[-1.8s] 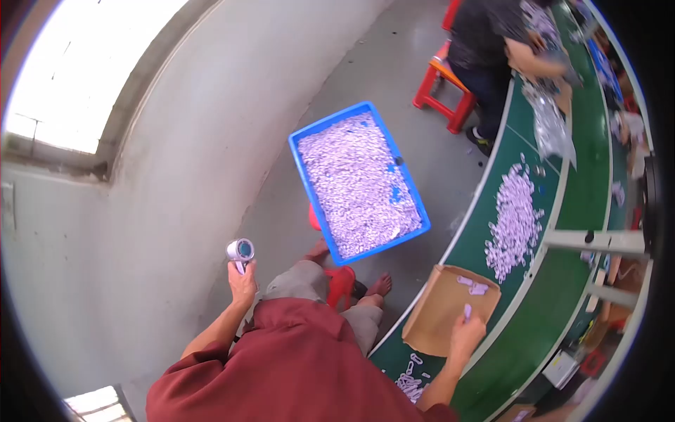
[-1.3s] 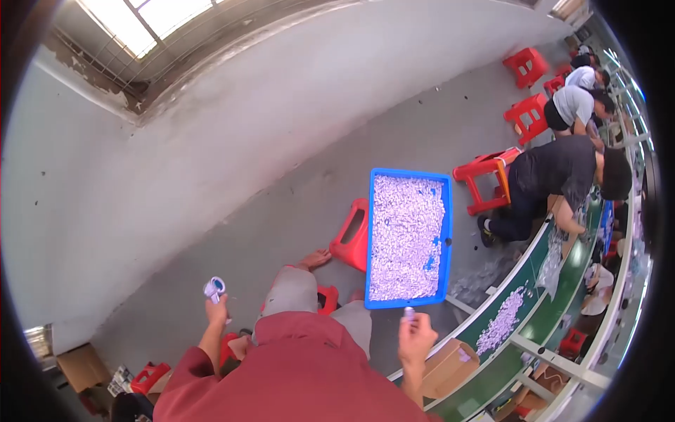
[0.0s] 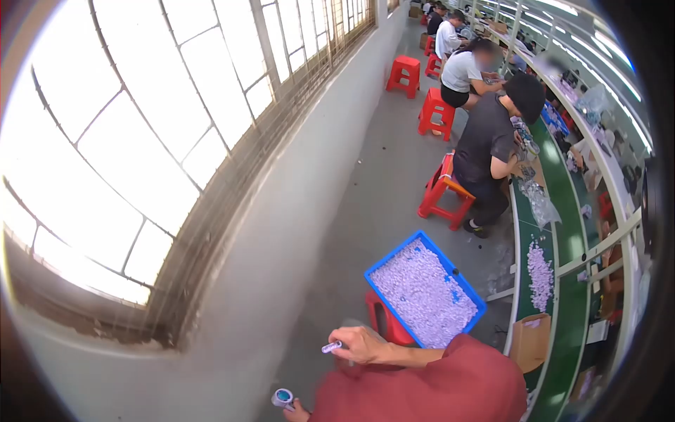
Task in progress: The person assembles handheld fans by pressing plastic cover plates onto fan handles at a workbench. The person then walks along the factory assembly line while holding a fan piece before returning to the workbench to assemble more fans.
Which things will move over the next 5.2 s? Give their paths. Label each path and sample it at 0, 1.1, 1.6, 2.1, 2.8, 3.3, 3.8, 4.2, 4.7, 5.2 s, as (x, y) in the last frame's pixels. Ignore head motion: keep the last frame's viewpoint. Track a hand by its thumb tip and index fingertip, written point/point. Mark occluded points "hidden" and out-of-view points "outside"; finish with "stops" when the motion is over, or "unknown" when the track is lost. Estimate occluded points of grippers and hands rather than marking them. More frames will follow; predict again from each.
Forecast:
lilac handheld fan: (284, 400) (302, 186) (366, 122) (395, 85) (410, 57) (410, 43) (414, 37) (426, 36) (431, 32) (420, 27)
small lilac cover plate: (331, 347) (306, 212) (373, 124) (398, 91) (414, 57) (412, 45) (416, 39) (428, 37) (433, 32) (423, 27)
left hand: (299, 398)/(288, 401) (308, 191)/(305, 190) (371, 125)/(362, 126) (399, 86)/(392, 89) (413, 57)/(408, 59) (411, 43)/(408, 44) (416, 37)/(413, 38) (428, 36)/(425, 36) (433, 32)/(430, 32) (423, 28)/(421, 28)
right hand: (334, 351)/(334, 343) (303, 214)/(301, 214) (371, 122)/(365, 125) (398, 91)/(395, 91) (415, 56)/(414, 57) (412, 44)/(411, 46) (416, 38)/(415, 40) (429, 36)/(428, 37) (434, 32)/(432, 32) (424, 27)/(423, 28)

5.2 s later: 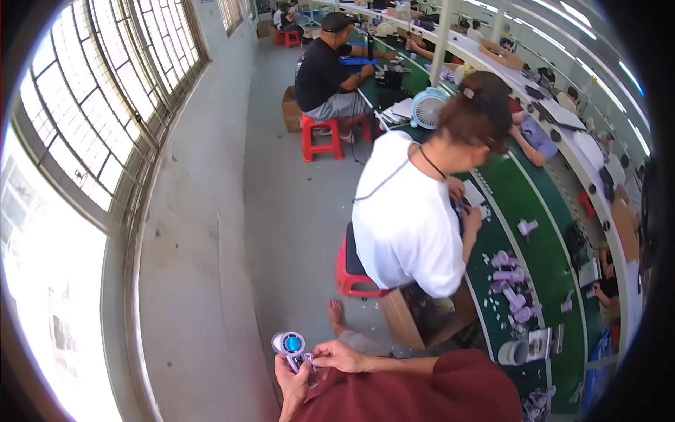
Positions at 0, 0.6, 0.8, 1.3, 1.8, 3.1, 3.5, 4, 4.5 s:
lilac handheld fan: (290, 348) (218, 200) (215, 152) (235, 95) (240, 70) (263, 33) (266, 32) (265, 30) (269, 25)
small lilac cover plate: (309, 362) (232, 211) (225, 162) (239, 100) (243, 73) (263, 37) (266, 35) (266, 31) (269, 26)
left hand: (307, 360)/(293, 352) (232, 206)/(223, 200) (224, 156)/(220, 154) (240, 97)/(238, 96) (243, 72)/(242, 70) (261, 33)/(262, 34) (265, 32)/(264, 34) (265, 30)/(264, 32) (269, 25)/(268, 26)
right hand: (313, 360)/(308, 361) (238, 210)/(239, 212) (230, 159)/(231, 160) (303, 65)/(313, 65) (301, 18)/(307, 16) (264, 37)/(263, 37) (267, 34)/(266, 35) (266, 30)/(265, 31) (270, 25)/(269, 26)

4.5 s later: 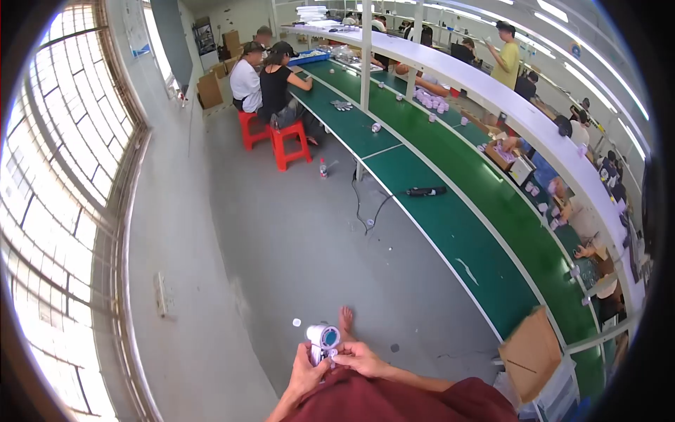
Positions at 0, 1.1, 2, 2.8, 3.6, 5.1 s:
lilac handheld fan: (322, 341) (233, 150) (217, 109) (210, 85) (216, 69) (236, 60)
small lilac cover plate: (332, 358) (237, 155) (220, 109) (212, 85) (215, 72) (232, 61)
left hand: (330, 359)/(315, 347) (234, 155)/(230, 155) (218, 110)/(215, 112) (211, 84)/(208, 87) (214, 70)/(214, 70) (232, 60)/(235, 61)
right hand: (336, 357)/(331, 356) (236, 155)/(235, 156) (220, 108)/(219, 110) (212, 85)/(212, 86) (214, 72)/(215, 72) (232, 61)/(232, 62)

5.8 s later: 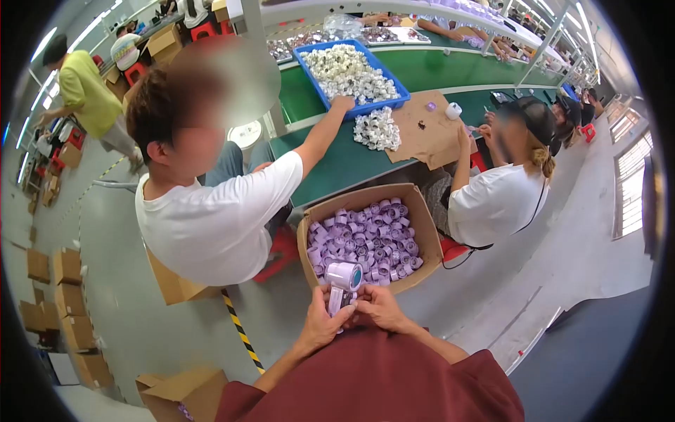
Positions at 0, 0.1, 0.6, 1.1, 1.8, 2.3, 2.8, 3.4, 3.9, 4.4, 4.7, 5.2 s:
lilac handheld fan: (342, 283) (340, 279) (363, 274) (380, 275) (385, 272) (384, 272) (391, 273) (400, 279) (398, 279) (399, 279) (390, 272) (389, 273)
small lilac cover plate: (353, 303) (354, 296) (375, 293) hidden hidden hidden hidden hidden hidden hidden hidden hidden
left hand: (352, 306)/(334, 287) (351, 303)/(332, 285) (375, 297)/(352, 279) (388, 300)/(366, 276) (390, 298)/(370, 274) (392, 300)/(373, 273) (399, 301)/(384, 274) (402, 306)/(391, 286) (404, 307)/(394, 285) (406, 309)/(395, 282) (396, 289)/(389, 275) (372, 281)/(387, 279)
right hand: (353, 303)/(351, 300) (354, 300)/(351, 297) (375, 296)/(372, 292) (387, 293)/(385, 291) (393, 292)/(390, 289) (393, 293)/(391, 291) (398, 292)/(390, 276) (402, 301)/(390, 273) (399, 293)/(392, 267) (394, 300)/(382, 288) (392, 280)/(378, 282) (395, 284)/(378, 280)

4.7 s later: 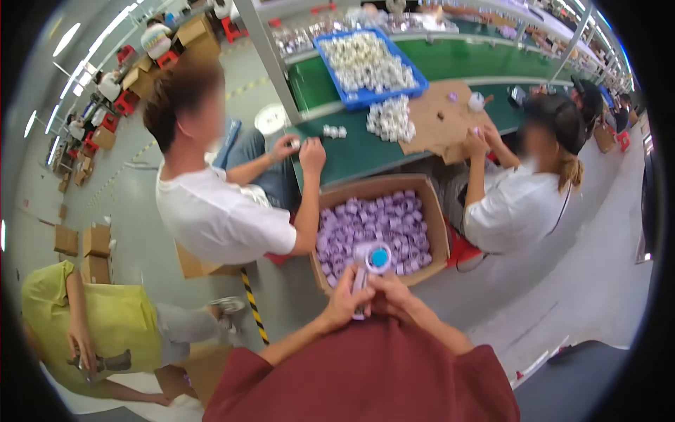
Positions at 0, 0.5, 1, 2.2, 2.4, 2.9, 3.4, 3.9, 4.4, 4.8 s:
lilac handheld fan: (369, 266) (367, 267) (393, 262) (306, 252) (306, 256) (333, 277) (408, 320) (443, 336) (496, 319) (528, 298)
left hand: (370, 284)/(368, 270) (344, 273)/(367, 273) (402, 279)/(390, 267) (302, 289)/(309, 256) (302, 284)/(313, 258) (330, 299)/(338, 282) (400, 348)/(401, 321) (433, 360)/(440, 337) (478, 335)/(490, 314) (530, 305)/(525, 293)
right hand: (370, 275)/(359, 274) (368, 279)/(357, 272) (384, 281)/(378, 271) (281, 280)/(299, 250) (283, 282)/(303, 251) (313, 321)/(329, 278) (402, 355)/(400, 314) (430, 346)/(429, 325) (490, 326)/(486, 304) (518, 301)/(518, 284)

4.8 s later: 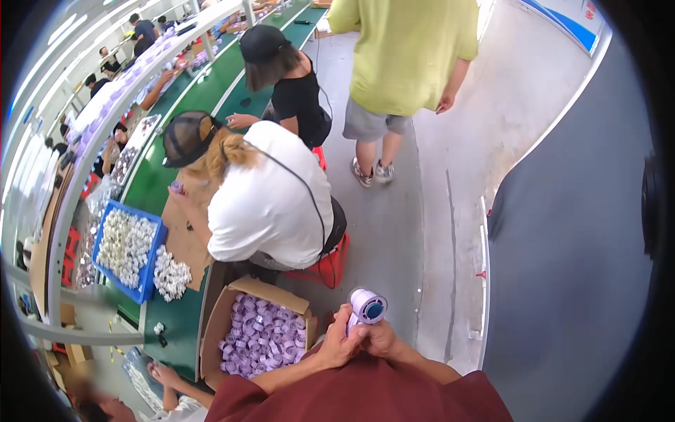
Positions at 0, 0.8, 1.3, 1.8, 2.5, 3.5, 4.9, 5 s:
lilac handheld fan: (365, 311) (410, 185) (353, 131) (322, 116) (320, 117) (322, 127) hidden hidden
left hand: (366, 328)/(357, 311) (423, 199)/(401, 189) (359, 136)/(347, 135) (325, 123)/(318, 116) (325, 125)/(317, 118) (331, 132)/(325, 132) (327, 84)/(329, 86) (330, 76)/(332, 77)
right hand: (355, 330)/(346, 308) (417, 190)/(407, 178) (432, 124)/(429, 121) (416, 132)/(413, 134) (402, 114)/(398, 117) (389, 78)/(386, 80) (392, 74)/(392, 77) (393, 75)/(393, 77)

